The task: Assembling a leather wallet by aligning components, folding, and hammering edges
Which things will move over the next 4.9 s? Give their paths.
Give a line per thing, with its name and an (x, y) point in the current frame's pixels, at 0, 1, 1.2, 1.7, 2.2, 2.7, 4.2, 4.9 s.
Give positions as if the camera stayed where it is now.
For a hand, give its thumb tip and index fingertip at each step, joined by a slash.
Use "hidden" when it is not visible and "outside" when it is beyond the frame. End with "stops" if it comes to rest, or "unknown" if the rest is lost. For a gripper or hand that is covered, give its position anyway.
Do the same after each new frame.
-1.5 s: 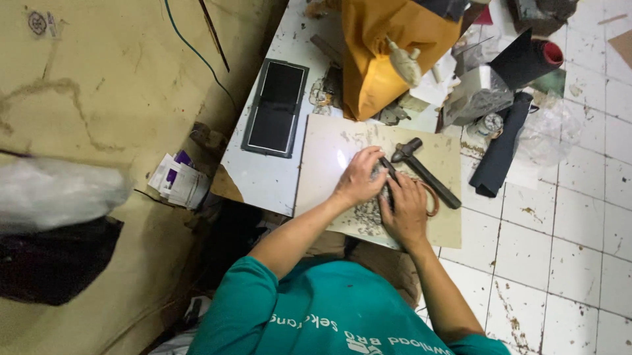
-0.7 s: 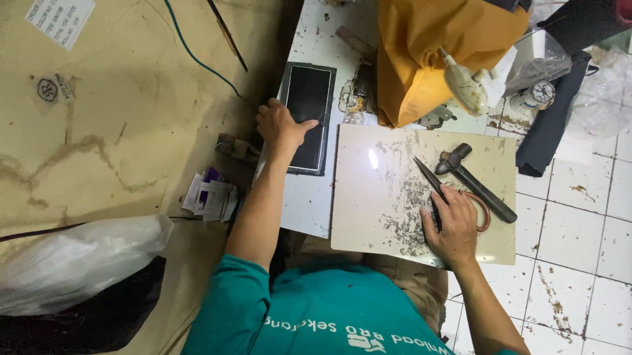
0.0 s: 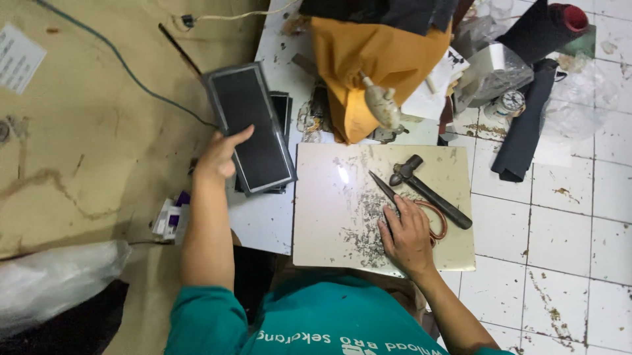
black leather panel with white outline: (250, 128) (333, 205) (327, 204) (326, 206) (331, 204) (330, 201) stops
scissors with copper-colored handles: (395, 199) (403, 218) (409, 233) (383, 274) (376, 268) (375, 262) (372, 270) (372, 272)
left hand: (255, 128)/(230, 134) (329, 217)/(322, 177) (329, 205)/(318, 190) (328, 208)/(323, 200) (328, 204)/(318, 187) (337, 194)/(324, 180) stops
right hand: (378, 222)/(384, 207) (407, 240)/(409, 214) (414, 258)/(417, 227) (390, 287)/(381, 284) (381, 282)/(369, 277) (384, 271)/(366, 275) (371, 283)/(363, 276) (369, 287)/(366, 280)

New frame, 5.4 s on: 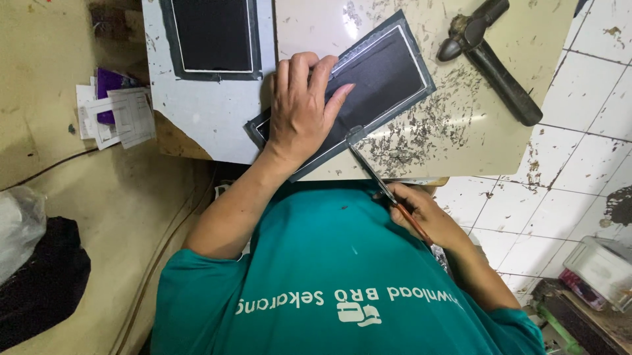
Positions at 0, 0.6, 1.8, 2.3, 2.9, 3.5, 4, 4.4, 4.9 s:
scissors with copper-colored handles: (387, 192) (385, 190) (386, 190) (467, 155) (462, 121) stops
left hand: (352, 84)/(333, 60) (352, 84)/(333, 60) (353, 84)/(334, 59) (339, 79)/(322, 48) (330, 77)/(326, 61) (351, 140)/(345, 132) (360, 128)/(347, 133) (356, 125)/(344, 133) (354, 126)/(342, 131)
right hand: (389, 212)/(380, 206) (385, 208)/(385, 208) (380, 212)/(383, 206) (453, 167)/(472, 134) (367, 135)/(369, 130) (365, 121)/(358, 118) (387, 135)/(377, 122) (383, 145)/(365, 130) (374, 150)/(361, 126)

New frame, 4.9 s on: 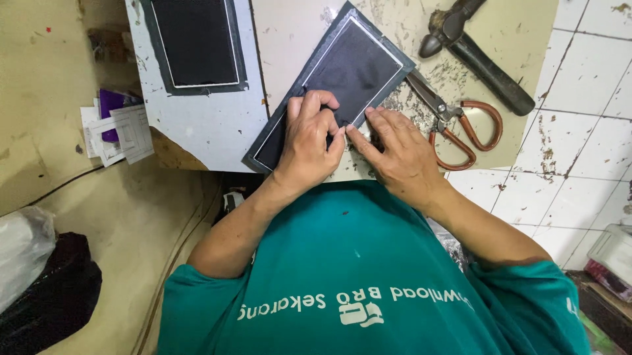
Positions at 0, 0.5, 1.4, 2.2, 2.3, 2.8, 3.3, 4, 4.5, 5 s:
black leather panel with white outline: (328, 97) (326, 98) (326, 108) (317, 118) (317, 119) (316, 121) (316, 122) (317, 123) (320, 124) (331, 149)
ball-peen hammer: (482, 62) (482, 62) (482, 62) (391, 147) (380, 148) (378, 158) (367, 161) (382, 153) (374, 161) (431, 111)
left hand: (343, 131)/(330, 137) (336, 134)/(329, 136) (335, 136)/(327, 135) (334, 133)/(327, 128) (334, 135)/(329, 128) (325, 132)/(326, 123) (323, 129)/(326, 119) (322, 128)/(327, 117) (320, 127)/(327, 115) (323, 108)/(314, 90)
right hand: (365, 152)/(349, 130) (359, 154)/(346, 132) (384, 115)/(385, 92) (387, 151)/(384, 130) (374, 150)/(371, 127) (371, 163)/(366, 137) (360, 164)/(353, 142) (374, 153)/(369, 126) (370, 161)/(362, 137) (418, 112)/(423, 83)

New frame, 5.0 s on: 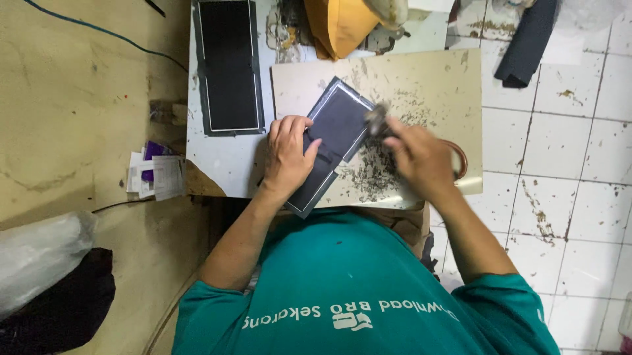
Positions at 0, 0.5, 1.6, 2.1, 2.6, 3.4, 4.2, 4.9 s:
black leather panel with white outline: (320, 147) (344, 175) (329, 173) (315, 172) (315, 172) (315, 172) (321, 162) (343, 204)
ball-peen hammer: (397, 138) (437, 104) (428, 117) stops
black wallet insert with card slots: hidden hidden hidden outside outside (351, 183) (364, 177) (349, 218)
left hand: (318, 142)/(312, 128) (324, 141)/(306, 129) (307, 116)/(287, 95) (327, 107)/(310, 83) (314, 100)/(304, 78) (361, 183)/(360, 163) (304, 217)/(323, 200) (312, 225)/(316, 201)
right hand: (389, 141)/(389, 120) (420, 99)/(430, 83) (449, 78)/(468, 66) outside outside (367, 170)/(368, 154) (384, 161)/(383, 157) (355, 190)/(355, 176)

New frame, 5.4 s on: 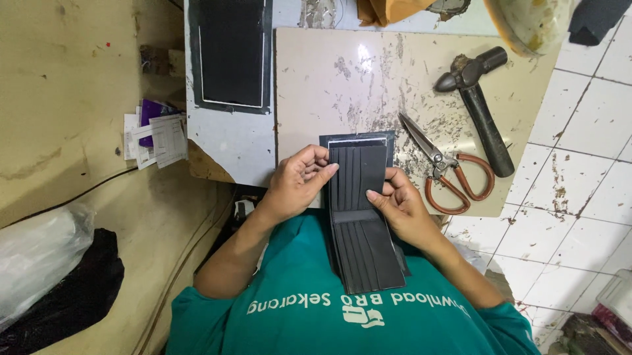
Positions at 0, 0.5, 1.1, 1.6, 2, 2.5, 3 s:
black leather panel with white outline: (361, 211) (364, 197) (365, 192) (365, 191) (364, 190) (362, 191) (356, 193)
black wallet insert with card slots: (359, 216) (362, 206) (362, 201) stops
left hand: (330, 167)/(332, 160) (332, 163)/(330, 160) (334, 158)/(332, 156) (336, 157)/(332, 156) (336, 157)/(332, 155) (335, 160)/(332, 165) (332, 159)/(322, 172)
right hand: (369, 191)/(368, 175) (374, 184)/(388, 151) (373, 179)/(375, 150) (375, 179)/(375, 146) (375, 178)/(374, 144) (371, 178)/(372, 140) (369, 181)/(374, 141)

